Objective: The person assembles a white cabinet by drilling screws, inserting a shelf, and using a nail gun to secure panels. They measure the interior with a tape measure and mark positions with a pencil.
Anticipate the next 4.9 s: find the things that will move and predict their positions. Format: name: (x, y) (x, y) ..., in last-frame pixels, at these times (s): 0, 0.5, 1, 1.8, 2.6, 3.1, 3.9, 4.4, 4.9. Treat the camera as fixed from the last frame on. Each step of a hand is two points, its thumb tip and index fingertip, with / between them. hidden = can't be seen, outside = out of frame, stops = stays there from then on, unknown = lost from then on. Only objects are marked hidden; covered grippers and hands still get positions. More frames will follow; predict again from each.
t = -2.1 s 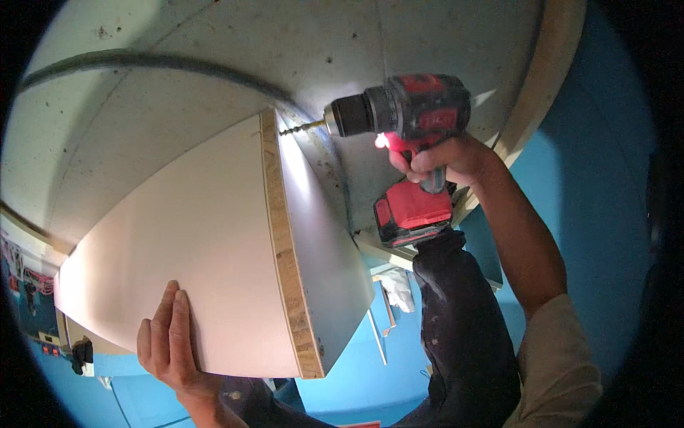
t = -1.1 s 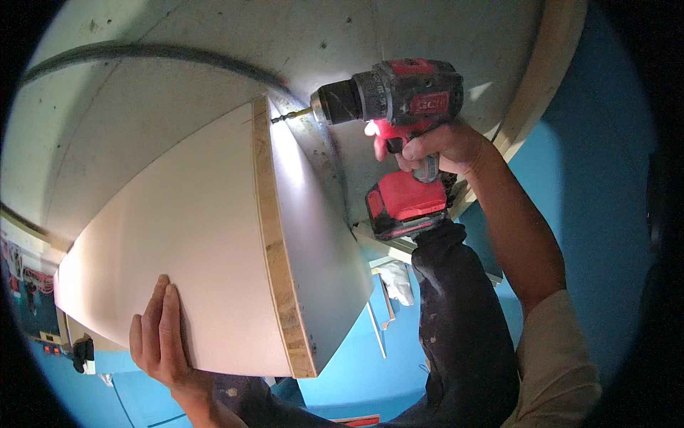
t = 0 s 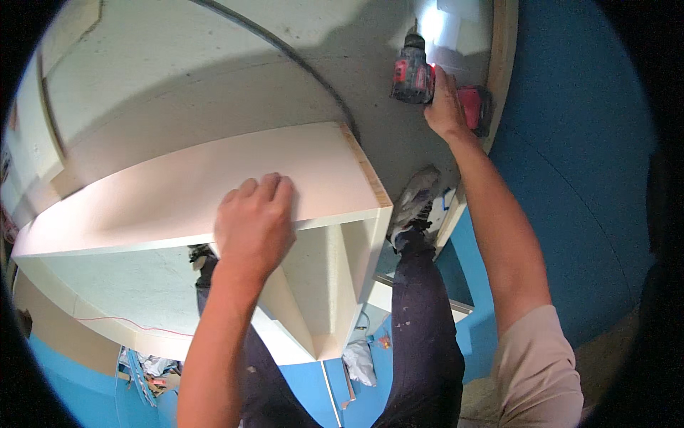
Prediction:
red and black cordless drill: (430, 90) (461, 76) stops
left hand: (273, 209)/(279, 193) (277, 244)/(270, 224) (195, 359)/(197, 354) (84, 364)/(86, 359) (319, 385)/(316, 372) (339, 394)/(338, 386) (356, 409)/(356, 404) outside/(353, 427) (217, 398)/(217, 396)
right hand: (427, 100)/(435, 67) (403, 170)/(404, 154) (422, 421)/(426, 399) outside/(378, 425) (231, 409)/(230, 402) (237, 399)/(236, 398) (347, 385)/(346, 383) outside (408, 398)/(399, 400)

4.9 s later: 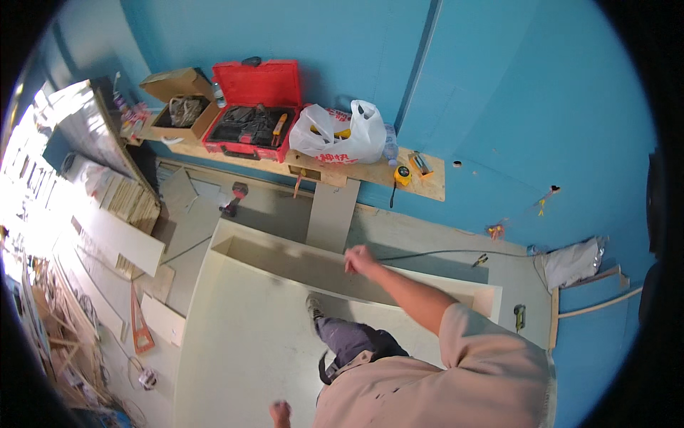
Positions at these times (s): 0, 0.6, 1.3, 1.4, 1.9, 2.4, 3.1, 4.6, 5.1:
long white shelf board: (337, 290) (337, 290) (337, 290) (337, 290) (371, 306) (353, 335) (270, 299) stops
left hand: (285, 400)/(288, 402) (230, 321)/(233, 319) (259, 313)/(258, 305) (272, 301)/(272, 287) (289, 289)/(293, 283) (283, 322)/(285, 322) (295, 343)/(300, 330) (265, 400)/(268, 402) (312, 394)/(313, 399)
right hand: (345, 253)/(346, 263) (349, 291)/(352, 295) (366, 339)/(371, 336) (377, 326)/(383, 318) (381, 311)/(382, 312) (373, 346)/(374, 346) (358, 354)/(362, 343) (381, 274)/(382, 270) (375, 185)/(382, 184)

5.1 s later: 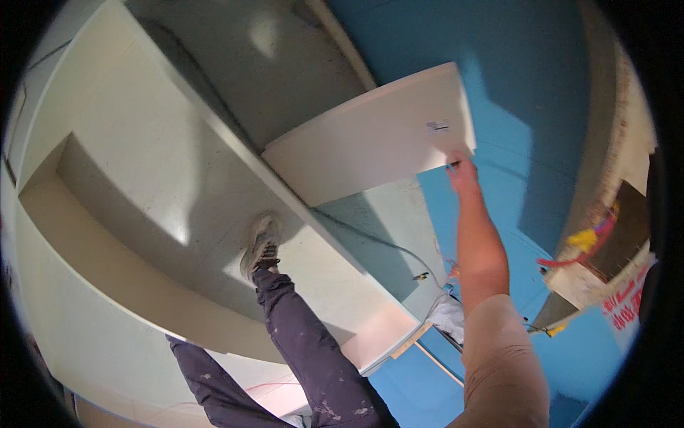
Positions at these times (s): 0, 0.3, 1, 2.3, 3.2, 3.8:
short white panel with label: (374, 136) (379, 139) (355, 252) (359, 270) (38, 256) (144, 180)
short white panel: hidden hidden (367, 242) (370, 218) (364, 216) (372, 210)
left hand: outside outside (284, 282)/(287, 259) (372, 277)/(363, 278) (119, 409)/(107, 389) (143, 274)/(125, 254)
right hand: (454, 151)/(456, 153) (457, 162)/(455, 155) (408, 315)/(413, 278) (392, 256)/(397, 235) (403, 248)/(406, 226) (416, 255)/(422, 242)

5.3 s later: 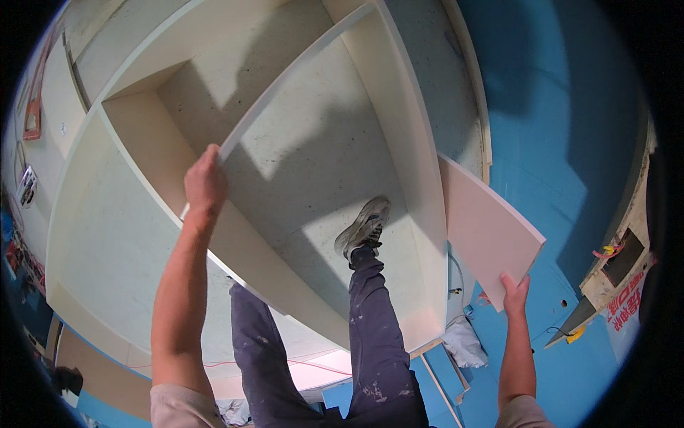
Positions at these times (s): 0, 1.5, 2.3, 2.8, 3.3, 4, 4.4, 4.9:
long white shelf board: (235, 246) (235, 246) (235, 246) (235, 246) (235, 246) (243, 197) (219, 229) (209, 243)
short white panel with label: (283, 86) (197, 45) (257, 80) (253, 75) (248, 77) stops
left hand: (216, 165)/(216, 153) (135, 167)/(127, 166) (244, 128)/(254, 129) (236, 116)/(246, 119) (331, 165)/(324, 161) (269, 184)/(268, 178) (230, 239)/(232, 230) (175, 223)/(154, 219)
right hand: (503, 275)/(511, 267) (507, 283)/(517, 273) (510, 286)/(525, 270) (506, 293)/(519, 277) (511, 286)/(522, 273) (506, 279)/(518, 271) (508, 272)/(517, 264) (510, 269)/(520, 260)

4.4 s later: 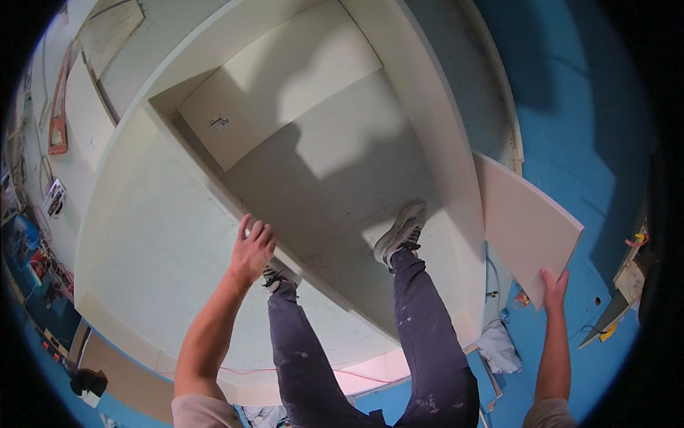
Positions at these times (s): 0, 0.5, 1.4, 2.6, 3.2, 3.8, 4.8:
long white shelf board: (256, 235) (247, 250) (254, 237) (224, 216) (226, 224) (357, 321) (357, 321)
short white panel with label: (280, 86) (280, 86) (280, 86) (233, 71) (246, 41) stops
left hand: (268, 246)/(270, 236) (211, 231)/(190, 227) (234, 229)/(227, 225) (240, 234)/(232, 225) (207, 207)/(196, 200) (167, 199)/(149, 186) outside
right hand: (544, 270)/(553, 262) (546, 268)/(555, 257) (326, 142)/(334, 141) (247, 39)/(244, 45) (264, 84)/(276, 85) (563, 264)/(588, 237) unknown

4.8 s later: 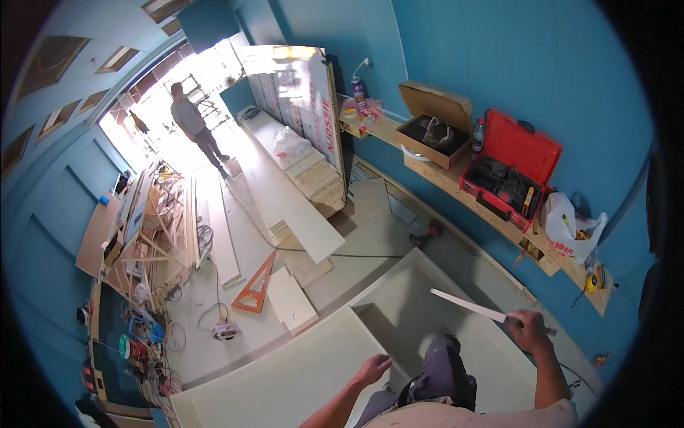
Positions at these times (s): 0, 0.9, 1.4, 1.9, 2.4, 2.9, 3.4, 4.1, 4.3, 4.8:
long white shelf board: (387, 340) (387, 340) (387, 340) (387, 340) (387, 340) (387, 340) (387, 340) outside outside outside
short white panel: (483, 311) (436, 419) outside outside outside outside outside outside stops
left hand: (391, 362)/(387, 358) (435, 420)/(438, 421) outside outside outside outside outside outside outside outside

